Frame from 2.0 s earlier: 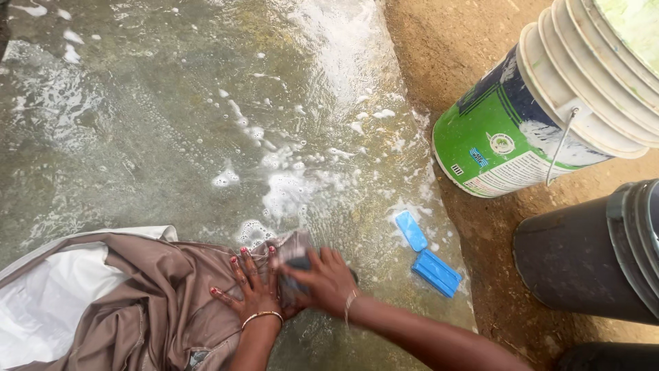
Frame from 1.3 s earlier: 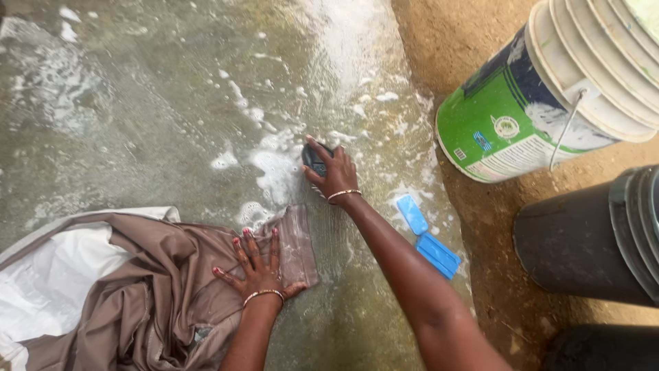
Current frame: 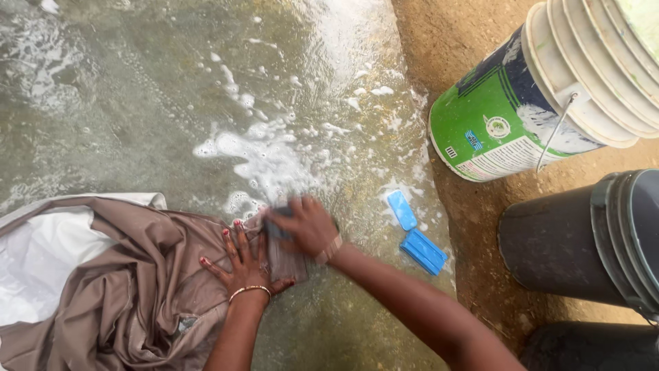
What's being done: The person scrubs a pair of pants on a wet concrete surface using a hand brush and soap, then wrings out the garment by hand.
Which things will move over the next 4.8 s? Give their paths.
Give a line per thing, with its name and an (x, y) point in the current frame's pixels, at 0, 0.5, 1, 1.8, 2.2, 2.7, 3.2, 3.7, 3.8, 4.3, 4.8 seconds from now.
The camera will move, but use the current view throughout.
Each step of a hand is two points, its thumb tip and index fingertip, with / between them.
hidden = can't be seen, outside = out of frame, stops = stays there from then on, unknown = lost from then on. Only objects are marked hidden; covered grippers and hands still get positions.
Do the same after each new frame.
brown pants with white lining: (139, 278) (137, 281) (133, 280) (118, 281) (116, 273) (138, 271) (143, 259) (147, 258) (149, 252) (153, 249) (157, 249)
dark oval scrub brush: (288, 223) (299, 264) (297, 269) (261, 222) (309, 179) (335, 183) (321, 173) (302, 191) (304, 252) (317, 270) (319, 269)
left hand: (291, 291)/(263, 231) (292, 290)/(265, 228) (297, 292)/(266, 230) (228, 213)/(222, 197) (216, 177)/(224, 164) (290, 247)/(267, 208) (299, 264)/(258, 211) (299, 275)/(268, 218) (297, 276)/(275, 216) (300, 278)/(286, 220) (304, 284)/(287, 223)
right hand: (279, 250)/(265, 221) (286, 280)/(271, 250) (282, 272)/(268, 247) (260, 245)/(236, 214) (294, 207)/(264, 190) (319, 195)/(323, 164) (298, 196)/(291, 169) (290, 221)/(275, 189) (294, 267)/(275, 235) (300, 274)/(286, 241) (306, 272)/(294, 237)

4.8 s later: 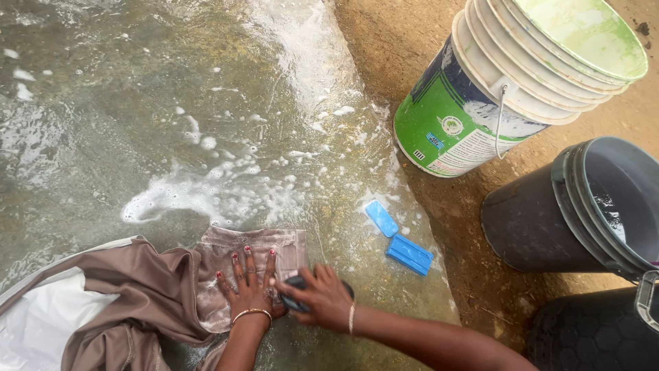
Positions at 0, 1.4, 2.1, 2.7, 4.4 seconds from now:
brown pants with white lining: (144, 299) (175, 297) (187, 266) (237, 294) (202, 267)
dark oval scrub brush: (307, 294) (352, 206) stops
left hand: (294, 311)/(270, 254) (217, 266)/(205, 264) (204, 268)/(201, 266) (228, 242)/(207, 228) (106, 243)/(71, 220)
right hand: (292, 299)/(275, 266) (239, 257)/(243, 263) (218, 275)/(218, 270) (233, 301)/(238, 284) (274, 154)/(276, 158)

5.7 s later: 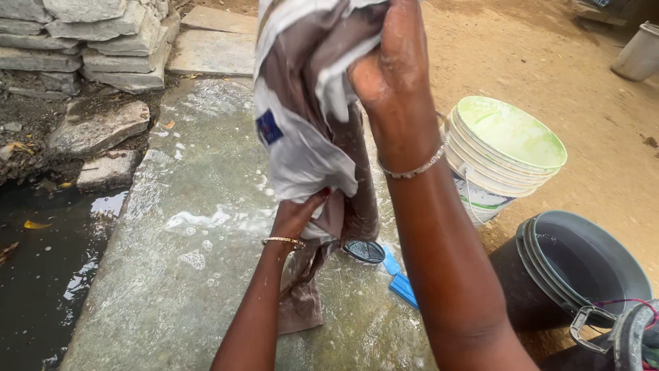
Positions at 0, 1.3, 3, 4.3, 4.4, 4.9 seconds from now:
brown pants with white lining: (314, 144) (257, 238) (453, 60) (491, 61) (377, 35) (303, 182)
left hand: (325, 199)/(307, 185) (227, 348)/(218, 317) (200, 313)/(182, 316) (237, 330)/(226, 319) (237, 330)/(225, 319) (214, 308)/(189, 302)
right hand: outside (285, 291)/(309, 248) (347, 57)/(349, 31) (392, 17)/(413, 19) (360, 62)/(368, 48) (353, 174)/(359, 165)

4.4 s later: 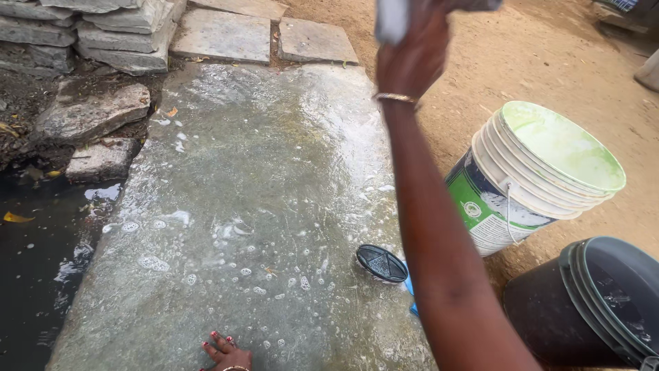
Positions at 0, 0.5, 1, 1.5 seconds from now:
brown pants with white lining: (427, 10) (320, 188) (406, 20) (288, 266)
left hand: (241, 351)/(228, 338) (217, 332)/(187, 326) (241, 342)/(208, 321) (278, 370)/(243, 313)
right hand: (402, 45)/(415, 26) (380, 181)/(387, 170) (361, 119)/(357, 91) (353, 268)/(333, 252)

